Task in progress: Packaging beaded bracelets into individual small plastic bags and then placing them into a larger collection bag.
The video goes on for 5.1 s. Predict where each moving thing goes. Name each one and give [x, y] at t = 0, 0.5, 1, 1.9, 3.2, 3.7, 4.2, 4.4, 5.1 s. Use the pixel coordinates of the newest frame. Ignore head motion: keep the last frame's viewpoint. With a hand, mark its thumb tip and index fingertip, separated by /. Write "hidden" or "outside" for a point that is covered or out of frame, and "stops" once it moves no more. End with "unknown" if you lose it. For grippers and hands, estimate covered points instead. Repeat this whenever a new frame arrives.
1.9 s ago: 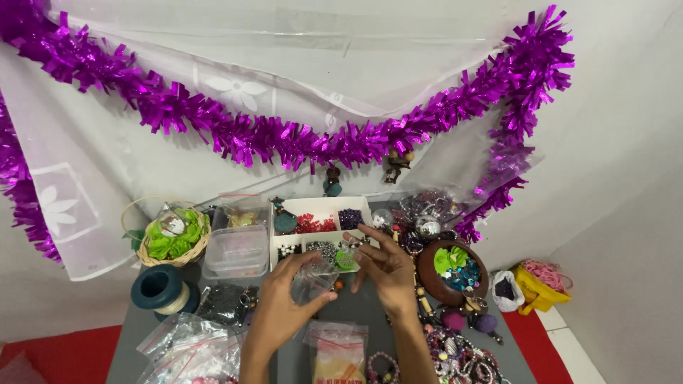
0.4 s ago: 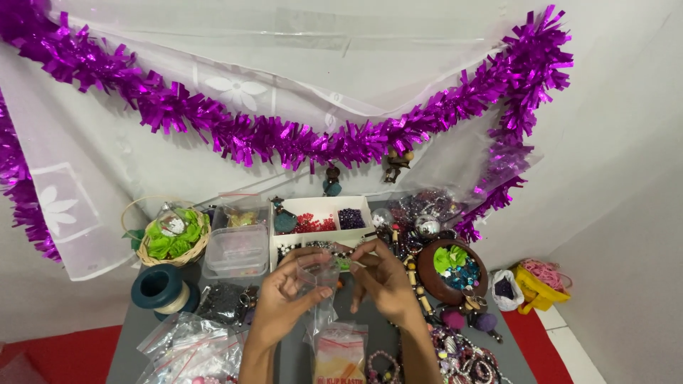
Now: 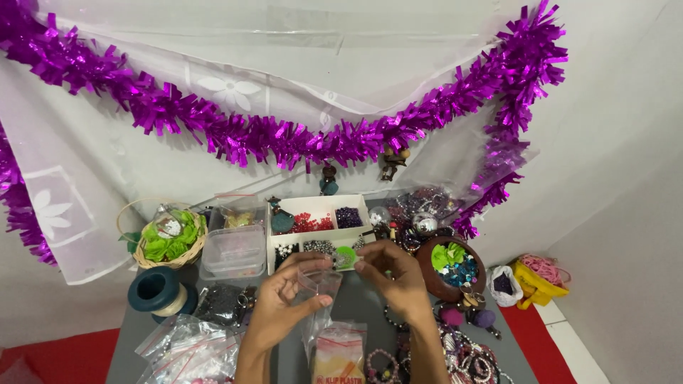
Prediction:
small clear zip bag: [317, 299] [313, 299] [306, 301] [319, 294] [331, 284] [324, 284] [324, 284] [324, 283] [327, 288]
black and white beaded bracelet: [350, 256] [347, 260] [355, 259] [354, 276] [350, 272] [341, 274] [341, 276] [337, 279] [329, 290]
left hand: [330, 299]/[327, 265] [327, 301]/[326, 263] [322, 300]/[320, 263] [336, 301]/[328, 262] [350, 302]/[328, 253] [349, 301]/[326, 253] [346, 303]/[323, 251] [347, 305]/[327, 252] [349, 307]/[331, 254]
right hand: [357, 266]/[357, 256] [355, 255]/[353, 249] [353, 269]/[352, 230] [357, 263]/[345, 262] [367, 263]/[353, 254] [355, 265]/[343, 256] [352, 270]/[341, 265] [352, 271]/[343, 264] [345, 274]/[347, 269]

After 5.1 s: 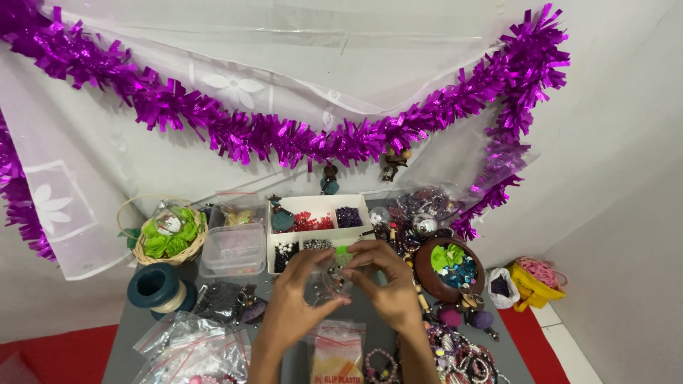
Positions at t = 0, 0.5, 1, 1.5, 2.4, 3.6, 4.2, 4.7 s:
small clear zip bag: [328, 286] [333, 296] [323, 307] [331, 299] [311, 266] [321, 270] [326, 284] [328, 289]
black and white beaded bracelet: [330, 288] [333, 299] [320, 316] [328, 308] [315, 287] [323, 292] [322, 308] [322, 310]
left hand: [350, 305]/[332, 252] [336, 293]/[324, 248] [320, 308]/[331, 304] [328, 300]/[338, 297] [307, 259]/[312, 251] [316, 264]/[319, 254] [325, 281]/[330, 270] [326, 279]/[336, 267]
right hand: [346, 272]/[349, 267] [352, 280]/[348, 271] [340, 289]/[333, 285] [345, 284]/[332, 281] [336, 280]/[335, 282] [334, 277]/[335, 262] [357, 256]/[350, 255] [355, 255]/[351, 260]

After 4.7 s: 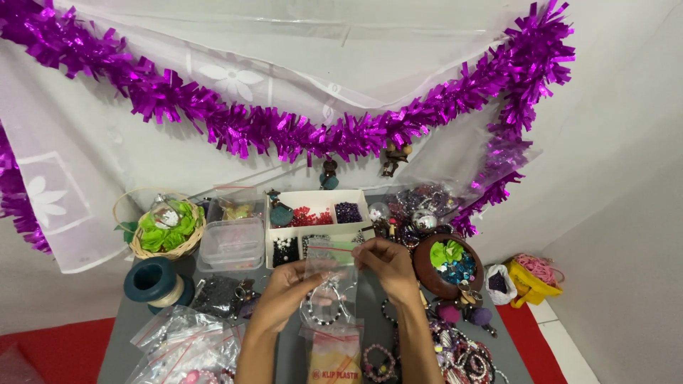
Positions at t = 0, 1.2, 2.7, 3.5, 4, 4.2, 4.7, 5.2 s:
small clear zip bag: [330, 286] [331, 285] [338, 299] [338, 302] [339, 308] [341, 311] [335, 305] [326, 289]
black and white beaded bracelet: [323, 306] [326, 308] [335, 312] [331, 321] [330, 326] [332, 329] [325, 324] [320, 313]
left hand: [329, 275]/[338, 264] [330, 279]/[340, 268] [342, 291]/[350, 277] [341, 299]/[350, 291] [342, 305]/[351, 297] [343, 310]/[354, 301] [336, 301]/[347, 292] [324, 286]/[333, 277]
right hand: [357, 251]/[353, 256] [348, 252]/[348, 265] [348, 261]/[344, 264] [341, 262]/[336, 265] [342, 270]/[340, 269] [339, 272]/[340, 271] [346, 271]/[346, 273] [348, 263]/[350, 269]

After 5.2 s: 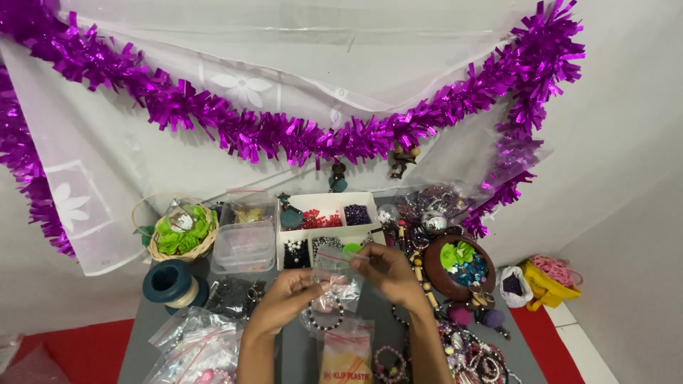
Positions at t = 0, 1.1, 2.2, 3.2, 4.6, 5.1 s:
small clear zip bag: [332, 290] [334, 275] [333, 278] [337, 275] stops
black and white beaded bracelet: [326, 314] [331, 292] [330, 293] [330, 290] [323, 283] [324, 288]
left hand: [329, 287]/[339, 278] [330, 267]/[332, 255] [319, 267]/[313, 254] [329, 271]/[326, 261] [333, 286]/[337, 279] [325, 281]/[331, 279]
right hand: [353, 265]/[356, 271] [351, 265]/[354, 243] [357, 264]/[357, 259] [343, 271]/[351, 240] [365, 252]/[365, 255] [366, 252]/[358, 246]

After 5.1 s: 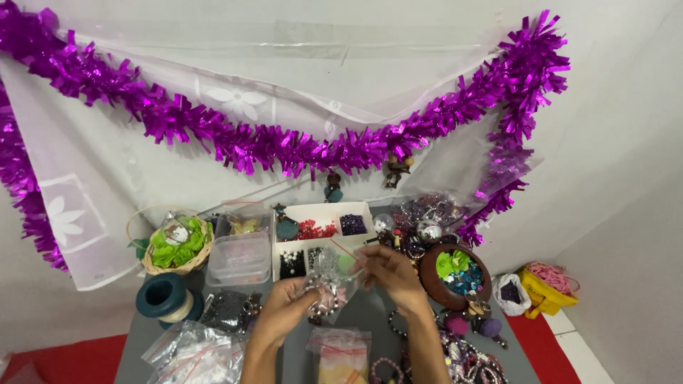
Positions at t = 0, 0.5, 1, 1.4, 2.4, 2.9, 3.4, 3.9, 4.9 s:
small clear zip bag: [332, 282] [334, 284] [335, 292] [251, 365] [258, 362] [258, 362] [258, 362] hidden hidden
black and white beaded bracelet: [321, 299] [315, 293] [315, 297] [250, 372] [261, 366] [261, 366] [261, 366] hidden hidden
small clear zip bag: hidden hidden hidden hidden [324, 337] [329, 331] [339, 302] [329, 286] [336, 265]
left hand: [322, 292]/[328, 290] [331, 301]/[326, 274] [302, 297]/[307, 289] [247, 319]/[255, 304] [260, 295]/[269, 291] [285, 290]/[293, 290] [294, 288]/[299, 280] [325, 288]/[326, 287] [303, 285]/[303, 278]
right hand: [363, 261]/[354, 256] [360, 269]/[350, 264] [361, 278]/[358, 286] [350, 305]/[330, 311] [329, 333]/[322, 325] [349, 323]/[341, 327] [361, 290]/[346, 292] [354, 269]/[345, 254] [372, 259]/[372, 257]

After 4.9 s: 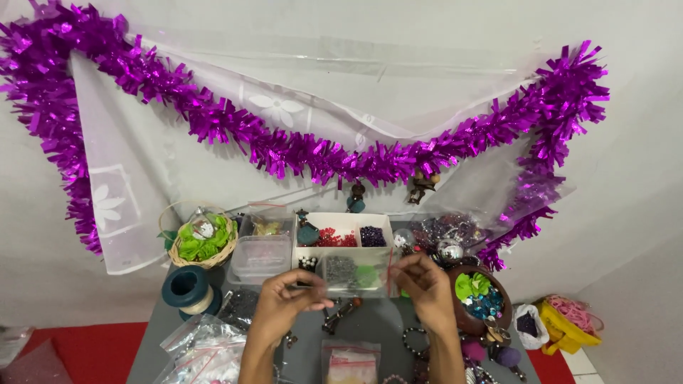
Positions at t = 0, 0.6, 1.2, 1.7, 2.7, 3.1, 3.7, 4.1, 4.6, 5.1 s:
small clear zip bag: [357, 275] [361, 284] [360, 284] [355, 308] [358, 298] [350, 294] [339, 291] [337, 305] [331, 305] [329, 305]
pink beaded bracelet: [395, 380] [395, 380] [395, 380] [395, 380] [395, 380] [395, 380] [395, 380] [395, 380] [395, 360] [395, 342]
left hand: [324, 292]/[324, 284] [321, 278]/[327, 269] [309, 272]/[317, 264] [352, 296]/[353, 287] [359, 293]/[356, 291] [347, 293]/[347, 286] [331, 301]/[337, 271] [328, 303]/[335, 279] [322, 298]/[332, 278] [319, 299]/[329, 277]
right hand: [393, 273]/[394, 271] [393, 282]/[396, 279] [394, 280]/[397, 280] [372, 292]/[364, 281] [355, 305]/[359, 301] [346, 302]/[349, 299] [358, 292]/[364, 294] [376, 324]/[385, 321] outside/[392, 369] [410, 342]/[384, 332]

